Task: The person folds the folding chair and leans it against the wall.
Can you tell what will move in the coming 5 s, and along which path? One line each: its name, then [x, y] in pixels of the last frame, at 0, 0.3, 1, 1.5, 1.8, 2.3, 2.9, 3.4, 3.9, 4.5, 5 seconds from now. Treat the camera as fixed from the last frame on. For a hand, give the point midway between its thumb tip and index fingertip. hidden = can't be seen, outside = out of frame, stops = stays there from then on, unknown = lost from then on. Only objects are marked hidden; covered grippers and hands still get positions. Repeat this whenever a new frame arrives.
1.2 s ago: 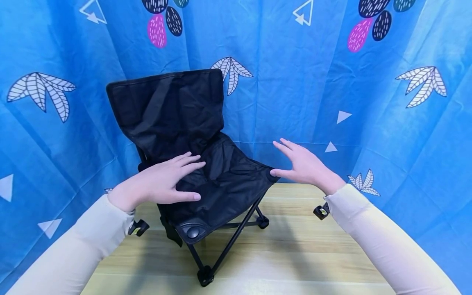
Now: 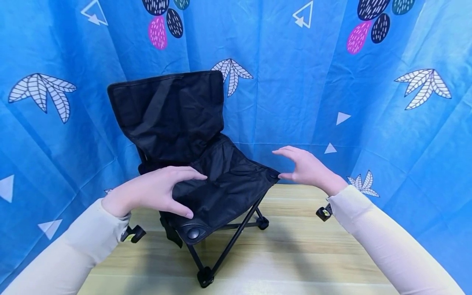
left hand: [196, 196] [197, 201] [198, 218] [199, 232] [197, 238] [194, 243] [193, 243] [192, 240] [190, 239] [193, 232] [195, 226]
right hand: [274, 165] [274, 166] [274, 175] [273, 179] [271, 181] [270, 181] [270, 180] [270, 180] [270, 179] [269, 178] [271, 175]

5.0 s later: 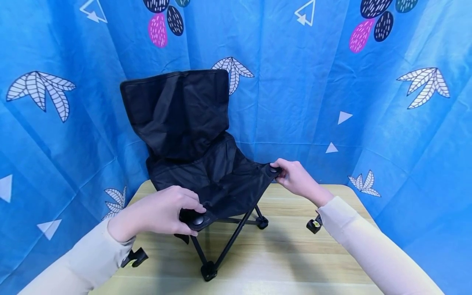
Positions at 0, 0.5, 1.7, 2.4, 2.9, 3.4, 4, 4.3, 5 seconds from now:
black folding chair: [205, 169] [208, 168] [216, 166] [221, 165] [223, 164] [223, 164] [226, 163] [228, 163] [231, 162]
left hand: [197, 226] [201, 219] [210, 204] [216, 195] [216, 193] [215, 191] [216, 185] [217, 184] [220, 179]
right hand: [272, 174] [271, 171] [273, 167] [274, 164] [274, 164] [273, 164] [272, 164] stops

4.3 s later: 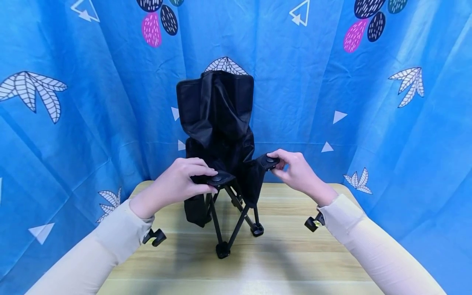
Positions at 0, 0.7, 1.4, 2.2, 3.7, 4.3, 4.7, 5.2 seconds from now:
black folding chair: [224, 163] [227, 162] [232, 161] [233, 161] [237, 160] stops
left hand: [214, 184] [216, 179] [221, 175] [224, 174] [227, 171] stops
right hand: [267, 163] [264, 163] [259, 164] [259, 164] [255, 166] [256, 165] [254, 165] [252, 166]

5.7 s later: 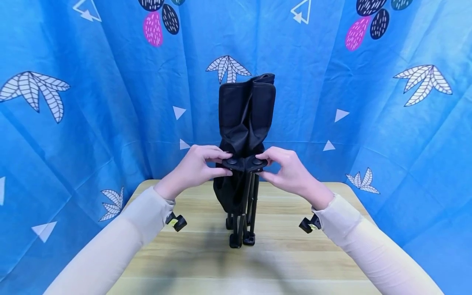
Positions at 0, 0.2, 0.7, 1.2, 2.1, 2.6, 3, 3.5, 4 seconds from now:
left hand: [229, 165] [230, 164] [229, 165] [224, 164] [207, 176] [207, 186] [209, 196] [212, 208] [214, 217]
right hand: [254, 166] [255, 166] [254, 166] [258, 166] [267, 172] [269, 181] [269, 190] [269, 200] [268, 209]

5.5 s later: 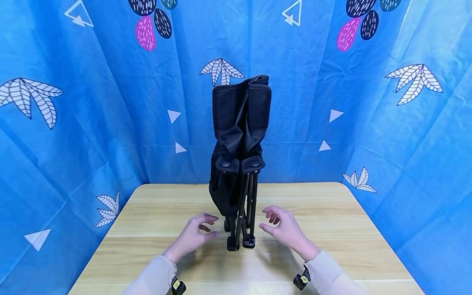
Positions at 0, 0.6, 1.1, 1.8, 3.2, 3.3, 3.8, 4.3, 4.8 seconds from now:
black folding chair: [239, 161] [239, 161] [239, 161] [239, 161] [243, 156] [243, 155] [244, 152] [244, 148] [245, 145]
left hand: [215, 228] [222, 228] [227, 230] [232, 233] [235, 225] [235, 224] [236, 218] [236, 211] [235, 206]
right hand: [259, 220] [255, 222] [252, 224] [247, 227] [250, 221] [251, 220] [250, 213] [249, 206] [249, 202]

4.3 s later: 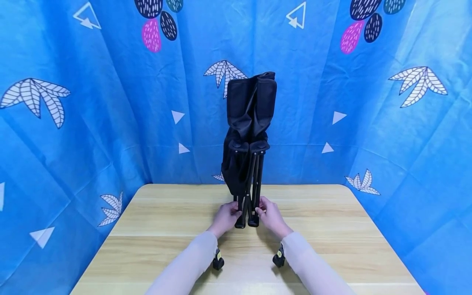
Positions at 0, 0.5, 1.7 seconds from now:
left hand: [239, 212] [238, 207] [239, 197]
right hand: [252, 208] [253, 203] [252, 193]

